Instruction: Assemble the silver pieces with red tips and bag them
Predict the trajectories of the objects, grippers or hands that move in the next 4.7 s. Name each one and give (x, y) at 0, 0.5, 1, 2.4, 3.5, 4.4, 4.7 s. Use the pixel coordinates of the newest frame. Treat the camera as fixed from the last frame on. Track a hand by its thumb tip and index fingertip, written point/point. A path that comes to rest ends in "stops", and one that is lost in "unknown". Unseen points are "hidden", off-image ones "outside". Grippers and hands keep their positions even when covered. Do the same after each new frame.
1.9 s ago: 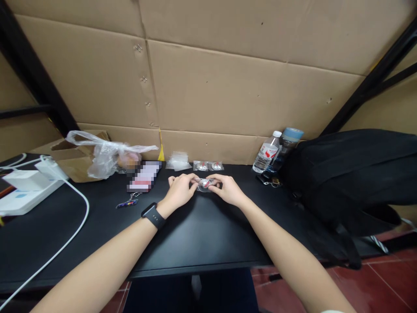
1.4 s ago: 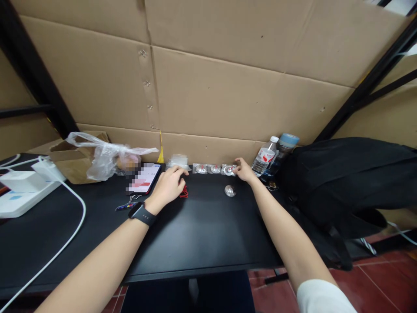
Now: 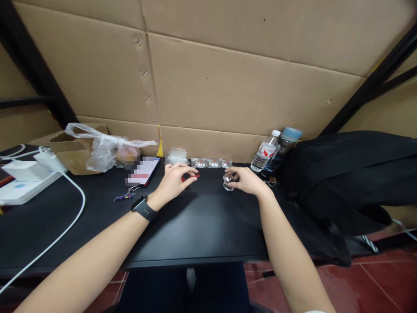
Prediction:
silver disc: (227, 178) (199, 177) (200, 176) (210, 199) stops
small red tip: (196, 176) (195, 176) (198, 177) (213, 195) stops
small red tip: hidden hidden hidden (183, 185) (194, 173) (198, 176) (198, 178)
left hand: (196, 178)/(197, 176) (196, 175)/(197, 175) (197, 177)/(198, 177) (183, 187)/(185, 187) (194, 175)/(196, 172) (196, 176)/(198, 176) (199, 178)/(200, 178)
right hand: (229, 186)/(224, 174) (199, 186)/(201, 171) (197, 187)/(204, 178) (220, 192)/(216, 189) (205, 182)/(205, 168) (201, 182)/(204, 178) (203, 179)/(202, 183)

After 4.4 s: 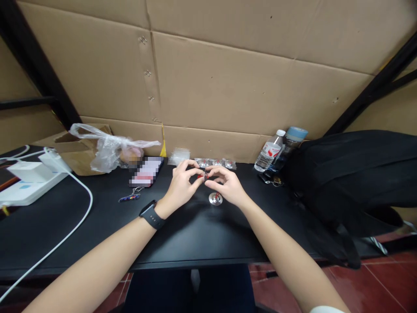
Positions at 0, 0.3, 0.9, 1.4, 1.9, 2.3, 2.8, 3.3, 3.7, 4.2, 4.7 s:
silver disc: (216, 199) (216, 199) (216, 199) (214, 199) (212, 175) (207, 178) (209, 178) (218, 170) (223, 168) (224, 171) (223, 174)
small red tip: (217, 196) (217, 196) (217, 196) (218, 196) (215, 175) (212, 176) (213, 177) (222, 172) (227, 168) (228, 171) (227, 172)
silver disc: (207, 176) (206, 176) (203, 185) (203, 191) (201, 175) (204, 178) (207, 178) (216, 170) (221, 168) (222, 171) (221, 174)
small red tip: (203, 177) (203, 178) (206, 182) (203, 189) (198, 175) (200, 177) (206, 174) (212, 171) (218, 168) (218, 171) (217, 174)
small clear zip bag: hidden hidden hidden hidden hidden hidden hidden hidden (204, 172) (212, 186) (211, 191)
left hand: (201, 176)/(203, 176) (204, 178)/(204, 178) (207, 190)/(207, 184) (204, 189)/(204, 191) (200, 176)/(200, 177) (203, 178)/(203, 178) (199, 176)/(199, 179) (183, 170)/(185, 165) (195, 173)/(199, 171) (205, 183)/(211, 181) (203, 191)/(210, 183)
right hand: (206, 182)/(209, 178) (209, 179)/(207, 183) (210, 181)/(210, 184) (219, 201)/(217, 199) (214, 176)/(215, 178) (207, 179)/(209, 177) (206, 186)/(207, 172) (216, 177)/(217, 166) (220, 175)/(221, 163) (221, 180)/(221, 166) (221, 183)/(220, 169)

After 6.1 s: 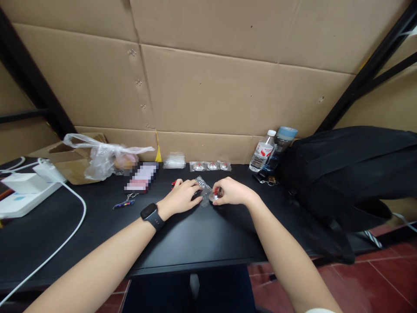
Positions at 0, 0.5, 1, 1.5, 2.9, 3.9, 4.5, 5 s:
small clear zip bag: (204, 190) (203, 190) (203, 188) (201, 187) (201, 180) (201, 184) (202, 181) (221, 163)
left hand: (202, 197)/(203, 192) (202, 201)/(202, 192) (201, 200)/(202, 187) (199, 199)/(202, 180) (193, 184)/(193, 178) (195, 185)/(196, 187) (195, 183)/(196, 183) (177, 175)/(181, 175)
right hand: (215, 204)/(215, 197) (212, 199)/(208, 196) (203, 192)/(207, 185) (201, 190)/(205, 184) (209, 184)/(211, 173) (208, 184)/(205, 184) (207, 182)/(208, 175) (222, 162)/(227, 157)

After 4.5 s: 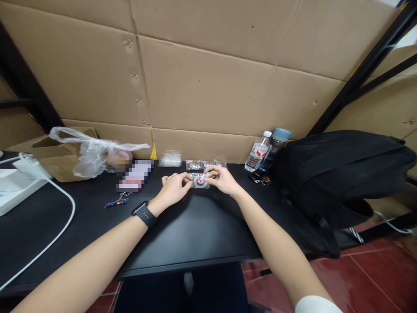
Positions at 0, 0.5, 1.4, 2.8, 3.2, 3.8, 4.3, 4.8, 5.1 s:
small clear zip bag: (199, 180) (218, 162) stops
silver disc: hidden (224, 186) (224, 185) (194, 179) (194, 181) (194, 180) (197, 182) (195, 188) (199, 195)
small red tip: hidden hidden (173, 189) (192, 180) (192, 182) (192, 181) (195, 184) (198, 186) (202, 191)
left hand: (192, 182)/(192, 181) (173, 173)/(177, 173) (174, 193)/(174, 192) (192, 179)/(193, 179) (191, 180)/(193, 182) (191, 179)/(193, 180) (195, 183)/(196, 183) (197, 192)/(201, 182) (168, 194)/(174, 190)
right hand: (203, 181)/(204, 174) (219, 160)/(223, 156) (224, 193)/(219, 181) (193, 190)/(199, 180) (193, 189)/(200, 182) (194, 190)/(196, 183) (198, 182)/(198, 186) (202, 186)/(202, 187) (204, 189)/(204, 192)

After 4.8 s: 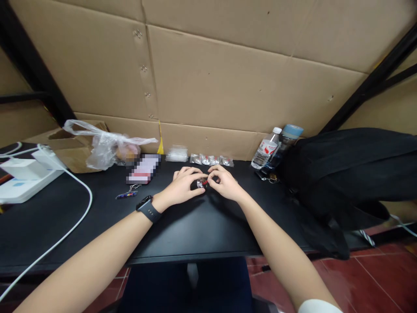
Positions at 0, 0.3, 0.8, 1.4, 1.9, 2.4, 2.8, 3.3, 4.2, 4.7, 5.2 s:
silver disc: (202, 183) (206, 190) (206, 189) (206, 189) (206, 189) (206, 189) (206, 189) (206, 189) (206, 189) (208, 191) (211, 193)
small red tip: (205, 182) (209, 187) (207, 185) (207, 185) (207, 185) (207, 185) (207, 185) (207, 185) (207, 185) (211, 188) (214, 189)
silver disc: hidden hidden (231, 180) (228, 175) (202, 172) (202, 173) (203, 174) (205, 180) (198, 197) stops
small red tip: hidden hidden (186, 195) (192, 195) (198, 173) (199, 173) (200, 175) (205, 178) (199, 195) stops
small clear zip bag: hidden hidden hidden hidden hidden hidden hidden hidden (177, 154) (206, 169) (207, 171)
left hand: (204, 188)/(208, 178) (176, 188)/(181, 185) (187, 185)/(182, 191) (192, 192)/(190, 194) (198, 173)/(199, 174) (199, 174)/(200, 175) (199, 174)/(200, 175) (205, 182)/(205, 177) (172, 162)/(177, 155) (196, 177)/(206, 174) (204, 197)/(202, 199)
right hand: (209, 181)/(208, 183) (211, 185)/(211, 187) (234, 188)/(228, 178) (230, 183)/(226, 171) (202, 183)/(203, 166) (200, 184)/(205, 173) (203, 178)/(205, 177) (208, 178)/(208, 180) (208, 186)/(204, 178) (212, 189)/(206, 189) (217, 190)/(214, 193)

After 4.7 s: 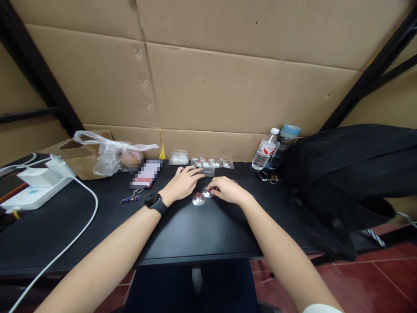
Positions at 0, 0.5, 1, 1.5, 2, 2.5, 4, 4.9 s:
silver disc: (208, 193) (211, 195) (211, 179) (206, 177) (217, 170) (220, 185) (217, 186) hidden
small red tip: (211, 190) (214, 192) (213, 179) (210, 177) (220, 171) (223, 186) hidden hidden
silver disc: (199, 200) (201, 201) (205, 179) (205, 177) (216, 170) (219, 187) (217, 188) hidden
small red tip: (198, 196) (200, 196) (201, 178) (201, 177) (212, 169) hidden hidden hidden
small clear zip bag: (206, 172) (206, 174) (206, 174) (206, 174) (206, 174) (209, 179) (207, 180) (209, 185)
left hand: (196, 180)/(206, 177) (204, 199)/(202, 201) (203, 179)/(203, 182) (202, 177)/(203, 178) (202, 184)/(203, 178) (210, 191)/(207, 188) (209, 204)/(216, 196) (200, 195)/(208, 194)
right hand: (212, 191)/(206, 192) (217, 192)/(214, 195) (214, 179)/(214, 181) (207, 178)/(207, 171) (219, 169)/(217, 162) (221, 194)/(218, 183) (217, 193)/(219, 189) (210, 185)/(212, 180)

